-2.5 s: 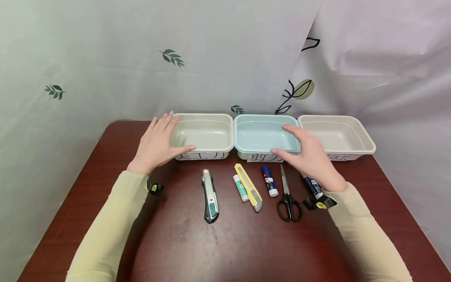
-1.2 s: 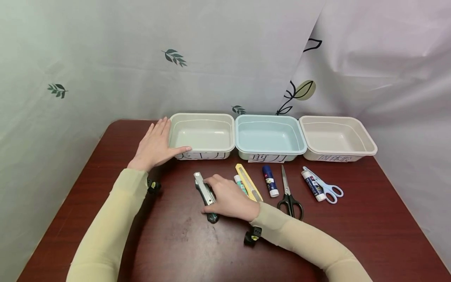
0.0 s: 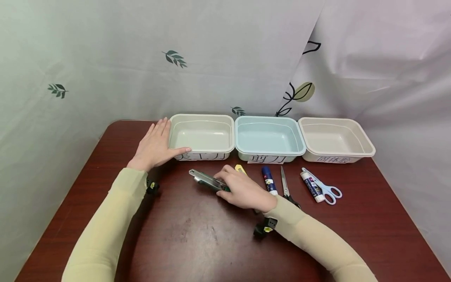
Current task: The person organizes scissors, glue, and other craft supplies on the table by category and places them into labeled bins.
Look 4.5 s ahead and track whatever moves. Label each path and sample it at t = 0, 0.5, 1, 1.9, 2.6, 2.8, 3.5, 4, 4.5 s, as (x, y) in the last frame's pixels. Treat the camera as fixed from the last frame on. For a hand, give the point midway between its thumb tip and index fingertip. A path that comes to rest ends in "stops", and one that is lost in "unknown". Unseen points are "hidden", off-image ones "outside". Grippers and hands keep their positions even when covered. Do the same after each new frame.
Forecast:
silver and green utility knife: (209, 181) (222, 148) (216, 116) (202, 137) (204, 142) stops
right hand: (211, 188) (223, 156) (214, 120) (202, 138) (199, 117) (203, 112) (228, 115) (242, 140) (248, 166)

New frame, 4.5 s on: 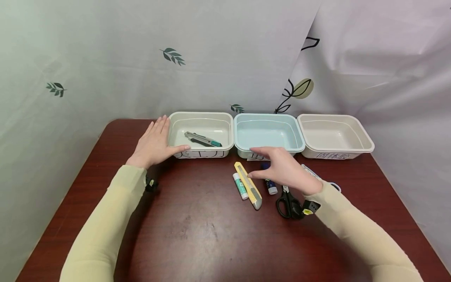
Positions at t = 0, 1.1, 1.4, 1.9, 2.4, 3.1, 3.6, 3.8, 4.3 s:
yellow utility knife: (248, 186) (247, 183) (247, 181) (246, 180) (246, 176) (246, 176) (239, 159) (235, 146) (218, 115)
right hand: (246, 163) (244, 191) (246, 189) (249, 187) (248, 183) (249, 182) (243, 165) (238, 153) (223, 123)

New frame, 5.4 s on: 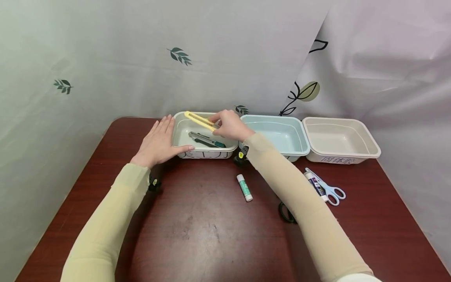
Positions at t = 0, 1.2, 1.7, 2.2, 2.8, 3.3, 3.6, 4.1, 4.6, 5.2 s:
yellow utility knife: (204, 122) (211, 134) stops
black-handled scissors: (285, 211) (285, 211) (285, 211) (285, 211) (285, 211) (285, 211) (285, 211) (285, 211) (299, 198) (302, 196)
right hand: (206, 127) (217, 106) (231, 108) (255, 114) (277, 130) (286, 149) (289, 163) (290, 181) (285, 196) (289, 203)

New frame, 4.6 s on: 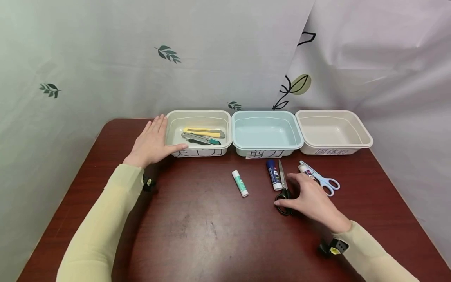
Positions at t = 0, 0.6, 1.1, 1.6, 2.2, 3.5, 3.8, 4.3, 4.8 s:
black-handled scissors: (285, 190) (288, 187) (292, 190) (293, 191) (295, 189) (292, 158) (291, 138) (287, 116) (275, 113)
right hand: (280, 190) (284, 197) (289, 202) (293, 203) (296, 200) (295, 170) (293, 150) (289, 127) (280, 122)

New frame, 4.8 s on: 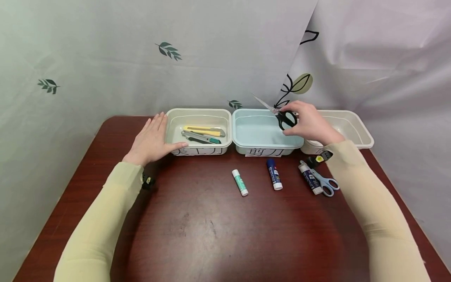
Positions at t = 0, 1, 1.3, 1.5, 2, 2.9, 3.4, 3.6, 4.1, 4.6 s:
black-handled scissors: (277, 113) (266, 130) (265, 135) stops
right hand: (281, 121) (272, 135) (271, 134) (272, 130) (274, 120) (283, 120) (295, 124) (299, 127) (310, 137) (325, 144)

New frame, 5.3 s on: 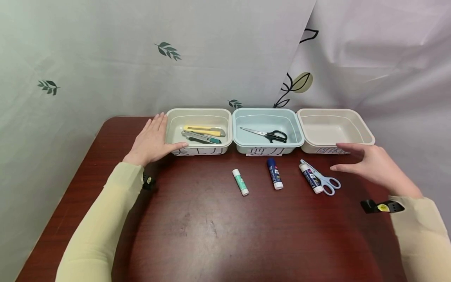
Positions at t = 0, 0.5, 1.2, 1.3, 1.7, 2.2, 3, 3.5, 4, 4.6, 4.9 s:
light blue scissors: (323, 179) (323, 179) (322, 178) (323, 178) (322, 177) (323, 175) (324, 172) (326, 169) (330, 159) (315, 153) (309, 149)
right hand: (335, 157) (332, 176) (327, 185) (326, 185) (326, 184) (327, 182) (329, 181) (331, 178) (335, 169) (321, 162) (315, 158)

